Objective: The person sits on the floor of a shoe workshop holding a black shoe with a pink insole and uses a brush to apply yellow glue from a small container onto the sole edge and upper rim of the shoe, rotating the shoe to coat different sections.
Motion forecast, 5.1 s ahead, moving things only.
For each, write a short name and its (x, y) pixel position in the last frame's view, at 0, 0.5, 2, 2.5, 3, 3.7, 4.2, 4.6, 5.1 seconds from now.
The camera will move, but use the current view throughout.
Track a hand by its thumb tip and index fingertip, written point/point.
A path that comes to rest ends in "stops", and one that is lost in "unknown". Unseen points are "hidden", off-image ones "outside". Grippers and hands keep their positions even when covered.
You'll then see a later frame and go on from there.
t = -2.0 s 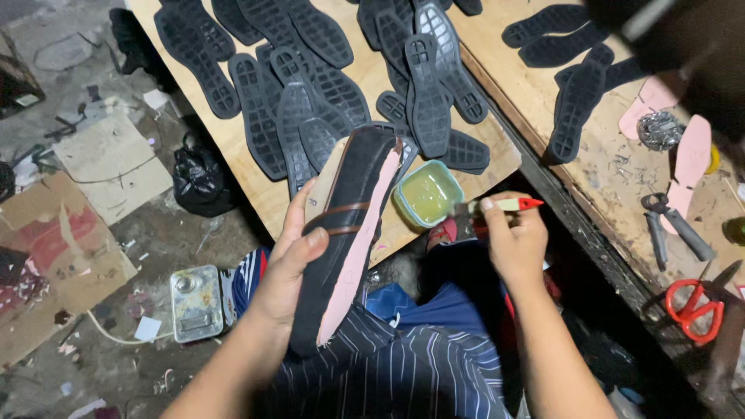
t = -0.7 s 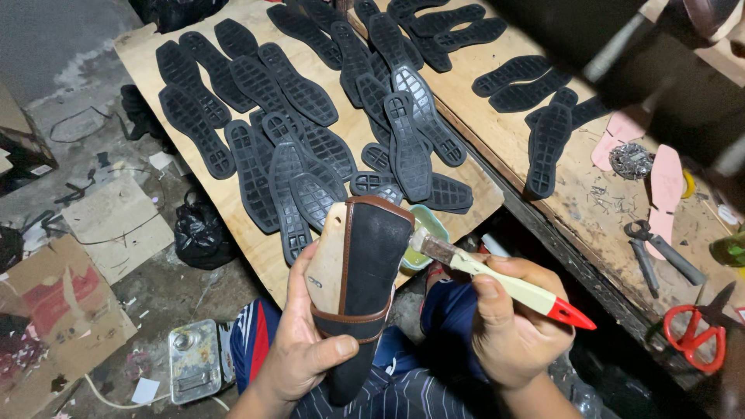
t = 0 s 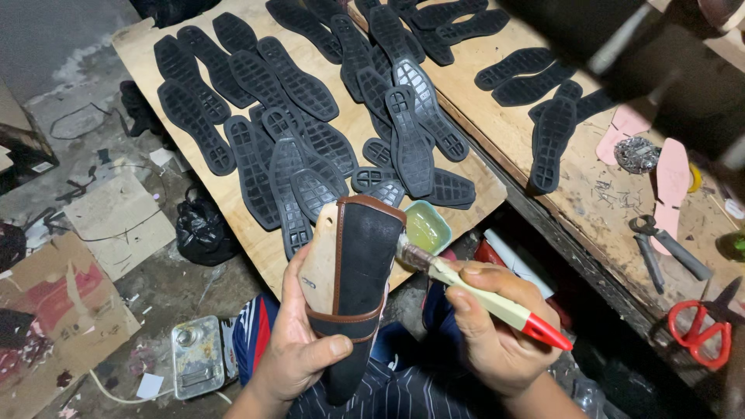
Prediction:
cream glue brush with red tip: (483, 297) (481, 301) (472, 297) (466, 298) (455, 305) (472, 290) (462, 293) (455, 302) (447, 313)
left hand: (345, 337)/(318, 242) (346, 339)/(316, 244) (340, 335)/(322, 246) (340, 335)/(325, 245) (331, 330)/(327, 247) (334, 335)/(317, 247) (333, 332)/(321, 249) (330, 327)/(324, 249) (339, 318)/(328, 243)
right hand: (458, 294)/(478, 272) (451, 295)/(477, 276) (440, 289)/(465, 274) (437, 288)/(460, 273) (425, 299)/(445, 284) (446, 284)/(465, 267) (433, 287)/(454, 274) (428, 299)/(446, 283) (421, 304)/(441, 288)

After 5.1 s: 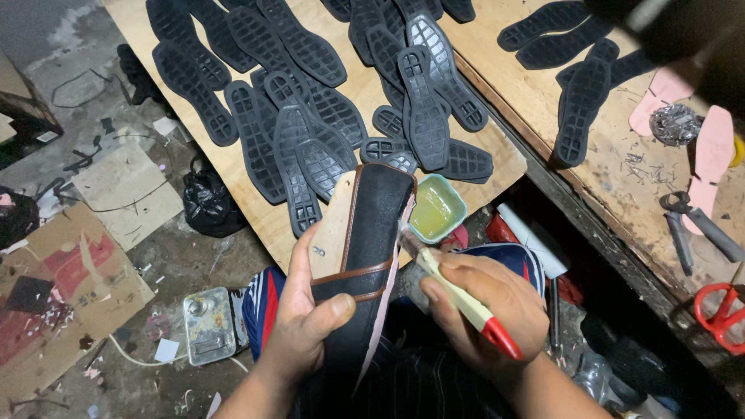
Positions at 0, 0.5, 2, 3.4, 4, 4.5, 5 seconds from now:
cream glue brush with red tip: (460, 294) (481, 283) (487, 277) (468, 296) (475, 286) (477, 281) (474, 304)
left hand: (347, 298)/(336, 219) (335, 300)/(329, 220) (341, 297)/(332, 222) (343, 298)/(321, 218) (343, 298)/(317, 214) (349, 303)/(311, 215) (327, 288)/(336, 221)
right hand: (432, 284)/(455, 269) (451, 278)/(471, 263) (457, 273)/(475, 256) (436, 303)/(448, 283) (444, 298)/(450, 277) (447, 290)/(452, 276) (445, 302)/(454, 285)

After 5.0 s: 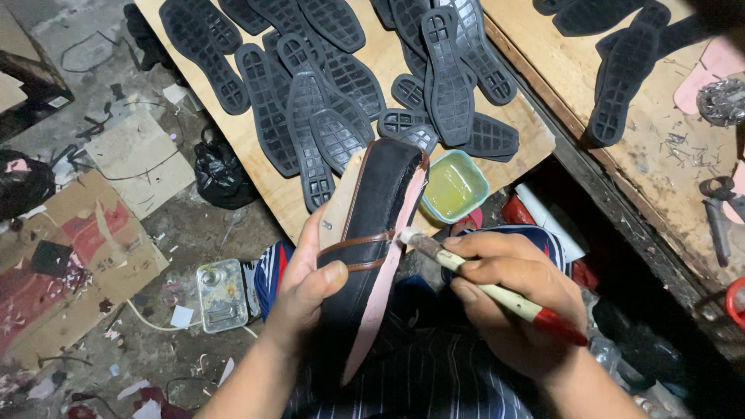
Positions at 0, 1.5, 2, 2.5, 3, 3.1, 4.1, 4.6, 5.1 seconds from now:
black shoe with pink insole on a last: (367, 247) (368, 254) (367, 251) (366, 243) (371, 239) (371, 242) (343, 239) (343, 230) (392, 227)
cream glue brush with red tip: (494, 289) (485, 292) (486, 289) (500, 269) (485, 285) (477, 285) (481, 185) (494, 181) (533, 205)
left hand: (342, 266)/(350, 197) (348, 270)/(357, 202) (350, 276)/(352, 200) (355, 280)/(338, 195) (342, 263)/(352, 190) (350, 261)/(351, 191) (309, 235)/(336, 206) (289, 216)/(358, 202) (359, 238)/(386, 190)
right hand: (462, 285)/(475, 269) (451, 282)/(459, 269) (455, 286)/(463, 271) (467, 276)/(484, 258) (452, 277)/(466, 263) (445, 278)/(461, 262) (468, 189)/(474, 177) (485, 190)/(487, 181) (538, 209)/(533, 194)

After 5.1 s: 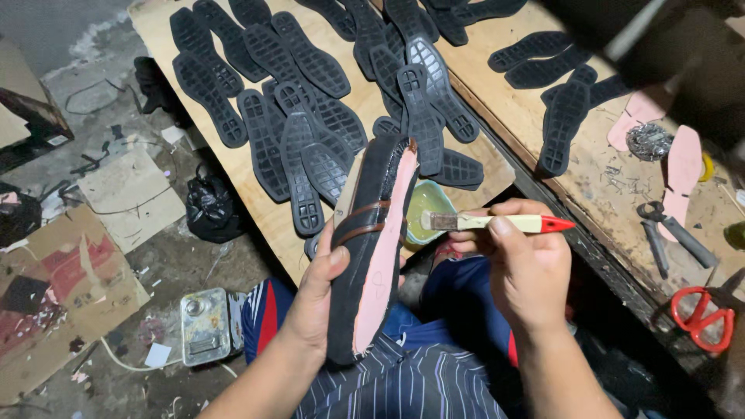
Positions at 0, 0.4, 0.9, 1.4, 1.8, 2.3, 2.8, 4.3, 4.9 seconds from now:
cream glue brush with red tip: (497, 223) (490, 239) (504, 225) (497, 237) (476, 286) (480, 265) (466, 276) (467, 279) (477, 291)
left hand: (342, 249)/(368, 212) (354, 254)/(363, 199) (355, 271)/(349, 188) (366, 286)/(330, 186) (355, 270)/(347, 199) (357, 271)/(342, 201) (355, 260)/(347, 205) (363, 267)/(327, 206) (352, 262)/(341, 201)
right hand: (501, 227)/(497, 215) (479, 240)/(485, 223) (491, 232)/(497, 215) (496, 241)/(494, 223) (468, 289)/(482, 268) (466, 272)/(475, 253) (450, 284)/(459, 266) (451, 283)/(462, 264) (457, 295)/(469, 275)

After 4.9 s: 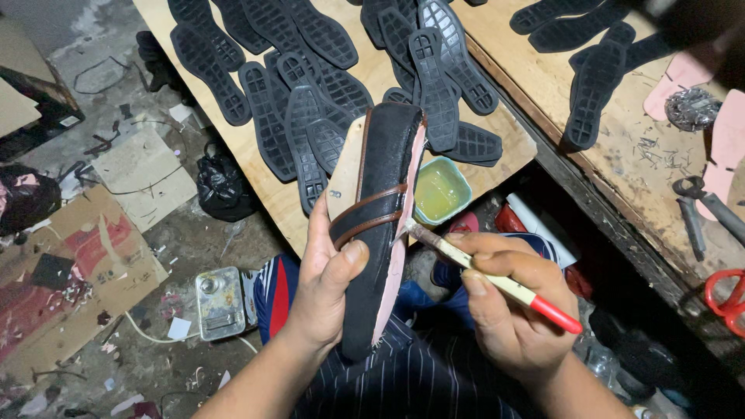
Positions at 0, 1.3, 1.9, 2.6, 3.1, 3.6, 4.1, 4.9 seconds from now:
black shoe with pink insole on a last: (375, 223) (379, 232) (383, 225) (352, 232) (352, 216) (377, 204) stops
cream glue brush with red tip: (492, 277) (491, 295) (458, 329) (452, 188) (484, 224) (473, 288) (485, 267) (475, 280)
left hand: (360, 246)/(349, 181) (347, 243)/(377, 179) (359, 230)/(362, 180) (319, 236)/(321, 198) (310, 219)/(323, 180) (350, 228)/(348, 164) (348, 237)/(357, 166) (355, 221)/(352, 167)
right hand: (471, 280)/(485, 260) (452, 285)/(465, 267) (414, 318)/(424, 303) (443, 188)/(449, 182) (480, 220)/(474, 218) (458, 284)/(463, 267) (479, 268)/(481, 248) (461, 291)/(465, 268)

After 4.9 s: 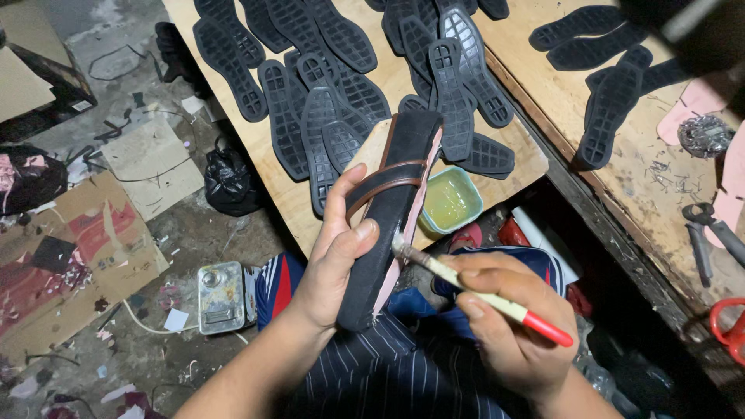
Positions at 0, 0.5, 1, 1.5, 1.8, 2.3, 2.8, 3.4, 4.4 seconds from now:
cream glue brush with red tip: (483, 292) (497, 266) (483, 283) (464, 338) (502, 305) (505, 294) (481, 339) (492, 299) (491, 294)
left hand: (367, 225)/(366, 170) (373, 237)/(366, 174) (371, 226)/(360, 171) (361, 213)/(355, 173) (369, 220)/(369, 174) (382, 235)/(379, 176) (376, 224)/(367, 175) (380, 217)/(370, 171) (377, 207)/(368, 174)
right hand: (468, 302)/(474, 280) (488, 276)/(492, 255) (471, 291)/(474, 268) (446, 338)/(456, 318) (460, 294)/(472, 275) (467, 288)/(477, 271) (441, 335)/(448, 314) (453, 292)/(463, 275) (452, 287)/(462, 270)

